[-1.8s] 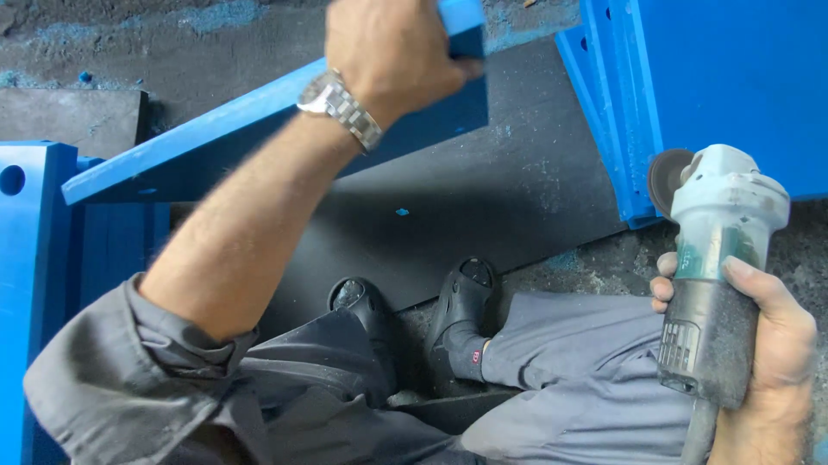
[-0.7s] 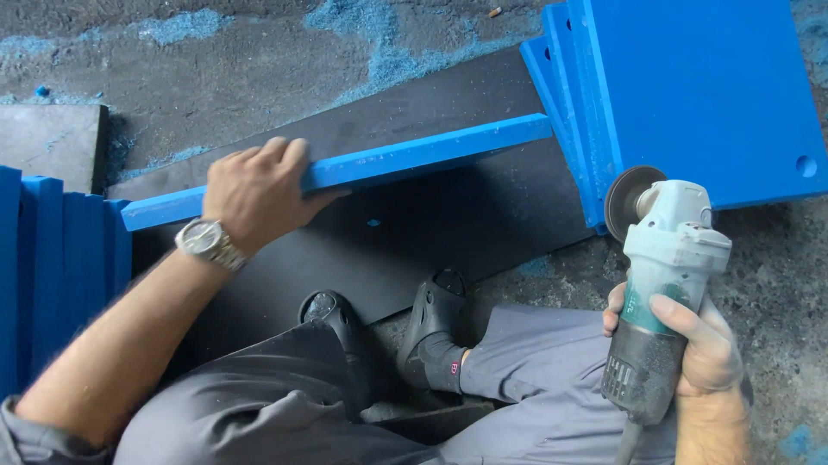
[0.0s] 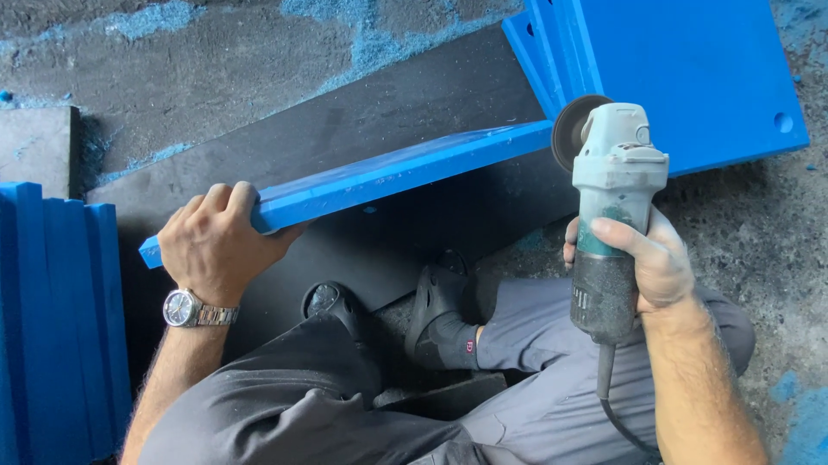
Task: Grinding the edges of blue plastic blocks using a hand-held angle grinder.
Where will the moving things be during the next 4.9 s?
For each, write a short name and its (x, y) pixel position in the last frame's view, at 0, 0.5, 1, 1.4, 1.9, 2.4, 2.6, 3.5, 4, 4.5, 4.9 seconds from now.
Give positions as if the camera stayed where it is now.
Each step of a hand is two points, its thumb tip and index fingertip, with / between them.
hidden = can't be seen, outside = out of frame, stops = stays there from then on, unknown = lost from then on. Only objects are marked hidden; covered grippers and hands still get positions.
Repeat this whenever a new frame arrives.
angle grinder: (612, 217) (557, 223) (575, 222) (532, 235) (454, 252) (621, 214) (626, 213) (481, 232) (312, 280) (356, 266) (301, 279)
blue plastic block with corner holes: (356, 185) (358, 185) (357, 184) (361, 183) (363, 187) (377, 181) (378, 181) (370, 167) (362, 176) (353, 178) (345, 177)
left hand: (310, 222)/(244, 216) (314, 221)/(249, 213) (315, 221)/(252, 205) (316, 217)/(253, 206) (315, 221)/(251, 215) (318, 218)/(247, 218) (318, 220)/(246, 217) (255, 218)/(185, 202) (254, 225)/(200, 210) (255, 226)/(197, 211) (248, 226)/(192, 212)
right hand: (599, 228)/(584, 206) (541, 244)/(540, 216) (556, 235)/(553, 208) (513, 262)/(509, 232) (442, 281)/(447, 242) (606, 219)/(593, 202) (618, 215)/(604, 195) (449, 251)/(455, 223) (295, 317)/(312, 267) (328, 300)/(346, 259) (276, 324)/(295, 277)

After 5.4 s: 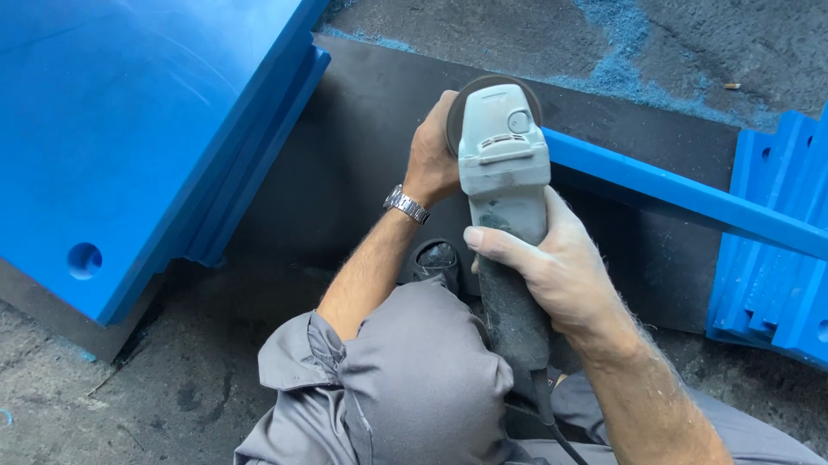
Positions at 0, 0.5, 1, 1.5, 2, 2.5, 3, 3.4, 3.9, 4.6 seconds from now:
angle grinder: (505, 213) (513, 209) (529, 253) (790, 355) (758, 356) outside outside outside outside outside
blue plastic block with corner holes: (647, 181) (645, 175) (659, 181) (633, 186) (612, 195) (598, 185) (624, 164) (628, 143) (617, 132) (649, 164)
left hand: (501, 151)/(475, 109) (502, 147)/(476, 102) (504, 147)/(480, 107) (507, 158)/(488, 115) (503, 163)/(490, 119) (498, 157)/(487, 111) (482, 100)/(469, 61) (489, 45)/(480, 10) (535, 31)/outside (677, 168)/(685, 107)
right hand: (479, 239)/(497, 202) (486, 229)/(500, 198) (538, 247)/(518, 225) outside/(762, 320) (804, 356)/(744, 322) outside outside outside outside outside

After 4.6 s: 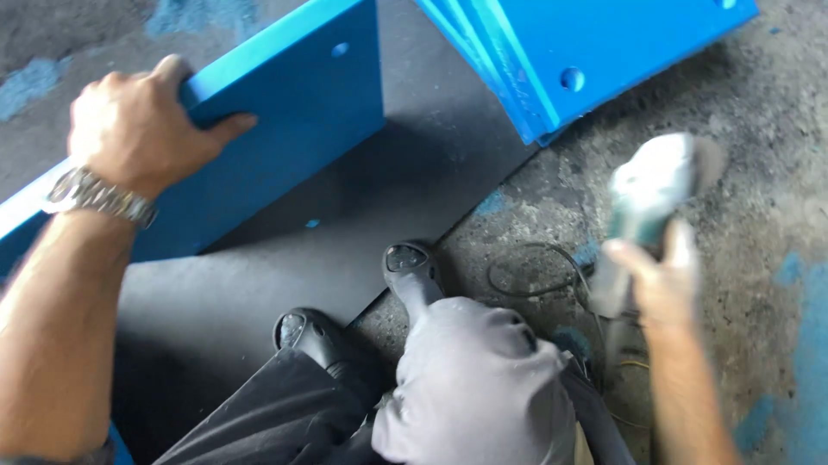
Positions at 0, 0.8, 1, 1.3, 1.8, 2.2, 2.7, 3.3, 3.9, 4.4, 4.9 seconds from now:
angle grinder: (647, 213) (641, 231) (636, 223) (624, 228) hidden hidden hidden hidden hidden hidden hidden
blue plastic block with corner holes: (226, 149) (248, 146) (244, 139) (253, 145) (237, 170) (249, 243) (210, 266) outside outside outside outside
left hand: (244, 127)/(175, 88) (231, 136)/(184, 104) (224, 134)/(187, 104) (235, 137)/(184, 114) (12, 269)/(5, 279) (55, 401)/(111, 348) outside outside outside outside (164, 403)/(149, 397)
right hand: (613, 246)/(644, 212) (610, 257)/(659, 230) (605, 251)/(650, 225) (596, 255)/(638, 233) (517, 139)/(518, 139) (444, 87)/(455, 114) (484, 107)/(475, 132) (149, 188)/(157, 197) outside (16, 370)/outside (353, 218)/(345, 188)

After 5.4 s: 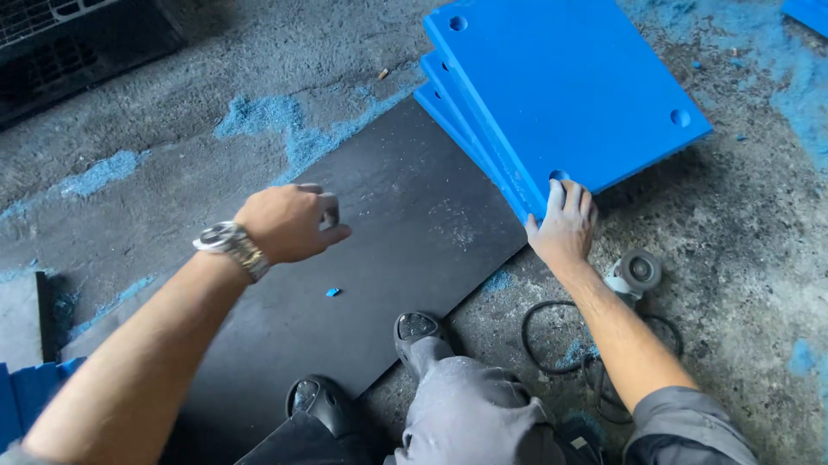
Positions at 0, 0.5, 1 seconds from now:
blue plastic block with corner holes: (569, 84) (569, 97) (471, 244)
left hand: (346, 236)/(324, 222) (349, 245)/(330, 240) (337, 206)/(323, 201)
right hand: (529, 218)/(553, 183) (553, 239)/(565, 205) (547, 280)/(594, 234)

